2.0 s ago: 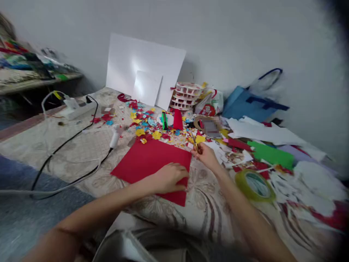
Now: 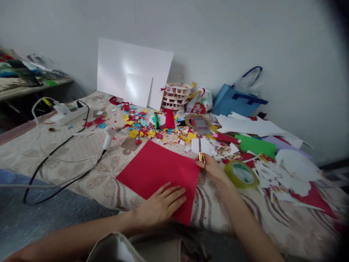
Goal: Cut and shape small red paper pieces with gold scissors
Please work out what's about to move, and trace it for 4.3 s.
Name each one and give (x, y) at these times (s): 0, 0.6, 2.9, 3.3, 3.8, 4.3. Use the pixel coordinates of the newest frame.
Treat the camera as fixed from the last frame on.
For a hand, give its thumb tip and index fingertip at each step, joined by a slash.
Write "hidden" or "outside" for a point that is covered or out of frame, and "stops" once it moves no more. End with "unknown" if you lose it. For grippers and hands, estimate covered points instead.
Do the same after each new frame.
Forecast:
large red paper sheet: (161, 177) (166, 177) (264, 142) stops
gold scissors: (201, 154) (227, 151) (247, 139) (261, 125) (202, 145) (197, 148)
small red paper piece: (227, 138) (227, 138) (227, 138) (232, 121) (176, 143) (174, 139)
left hand: (177, 219)/(187, 202) (176, 213)/(186, 210) (182, 147)/(181, 145) (179, 143)/(180, 143) (175, 143)/(175, 144) (175, 141)/(172, 144)
right hand: (196, 162)/(197, 160) (218, 155)/(220, 156) (244, 145)/(247, 141) (240, 131)/(246, 129) (191, 148)/(194, 149) (192, 149)/(191, 154)

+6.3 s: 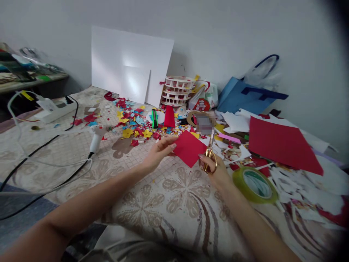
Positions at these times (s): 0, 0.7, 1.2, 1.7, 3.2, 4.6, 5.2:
small red paper piece: (189, 148) (182, 155) (183, 157) (187, 153) (190, 154) (187, 147) (184, 148)
left hand: (176, 147)/(178, 140) (177, 152)/(178, 155) (180, 161)/(180, 157) (182, 160)/(182, 154) (175, 158)/(183, 148) (179, 153)/(176, 154) (177, 152)/(173, 153)
right hand: (200, 157)/(204, 162) (197, 156)/(200, 162) (201, 156)/(206, 160) (197, 156)/(200, 157) (201, 155)/(206, 158) (197, 155)/(199, 156) (195, 155)/(197, 157)

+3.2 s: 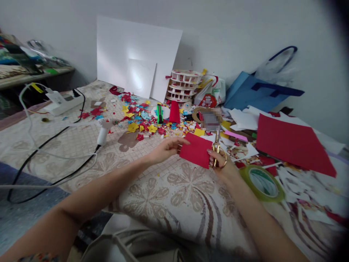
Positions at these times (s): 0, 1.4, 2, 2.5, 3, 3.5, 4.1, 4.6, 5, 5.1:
small red paper piece: (196, 150) (192, 143) (190, 144) (191, 146) (191, 146) stops
left hand: (181, 154)/(189, 144) (184, 149)/(181, 150) (183, 147)/(178, 148) (183, 149)/(177, 149) (184, 149)/(177, 140) (185, 150)/(178, 142) (186, 153)/(180, 146) stops
right hand: (207, 151)/(212, 155) (202, 151)/(205, 153) (200, 152)/(203, 154) (201, 150)/(204, 153) (201, 150)/(204, 153) (201, 150)/(204, 153) (202, 150)/(205, 152) (201, 150)/(205, 150) stops

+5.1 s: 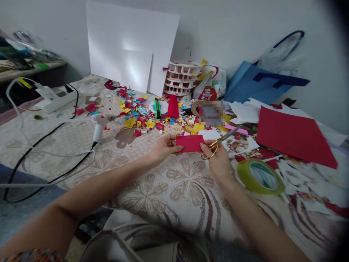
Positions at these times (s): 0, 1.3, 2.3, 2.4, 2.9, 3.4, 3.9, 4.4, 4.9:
small red paper piece: (189, 143) (188, 141) (189, 143) (189, 143) (187, 142) (188, 141) (197, 139) (187, 142) (188, 141)
left hand: (185, 148)/(179, 143) (184, 145)/(178, 140) (183, 146)/(177, 139) (183, 146)/(177, 139) (189, 151)/(185, 141) (186, 147)/(185, 143) (180, 139)/(183, 136) (187, 151)/(182, 144) (186, 149)/(182, 143)
right hand: (201, 145)/(205, 144) (197, 145)/(200, 147) (198, 146)/(200, 148) (197, 146)/(200, 149) (194, 146)/(197, 150) (195, 145)/(198, 148) (203, 144)/(206, 146) (193, 148)/(196, 149) (198, 145)/(201, 144)

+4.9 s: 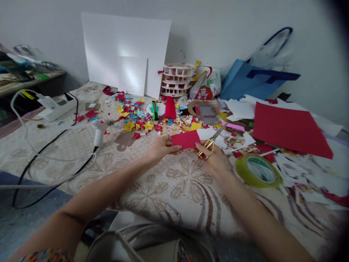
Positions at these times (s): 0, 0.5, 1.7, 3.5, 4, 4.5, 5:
gold scissors: (210, 143) (210, 143) (195, 147) (185, 157) stops
small red paper piece: (185, 140) (185, 146) (178, 142) (169, 129) stops
left hand: (183, 148)/(180, 143) (182, 149)/(181, 142) (182, 142)/(178, 145) (173, 136)/(173, 137) (178, 140)/(177, 140) stops
right hand: (195, 144)/(198, 143) (196, 147)/(197, 147) (183, 152)/(186, 156) (191, 157)/(179, 173) (193, 155)/(182, 173) (189, 157)/(186, 174) (187, 157)/(186, 174)

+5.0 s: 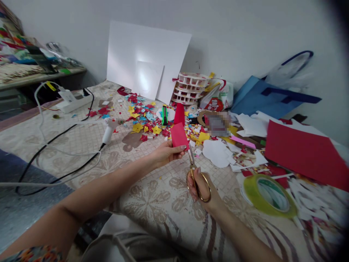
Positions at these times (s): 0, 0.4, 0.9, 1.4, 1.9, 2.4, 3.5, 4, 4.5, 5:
small red paper piece: (179, 136) (179, 136) (182, 138) (183, 140) (183, 140) (183, 141) (184, 142) stops
left hand: (187, 148)/(186, 149) (186, 149)/(185, 148) (188, 151)/(186, 152) (190, 153)/(187, 154) (189, 153)/(187, 154) (190, 155)/(187, 155) (191, 156)/(188, 156) (188, 147)/(188, 147) stops
right hand: (195, 168)/(191, 186) (193, 169)/(192, 186) (201, 167)/(192, 186) (203, 164)/(193, 185) stops

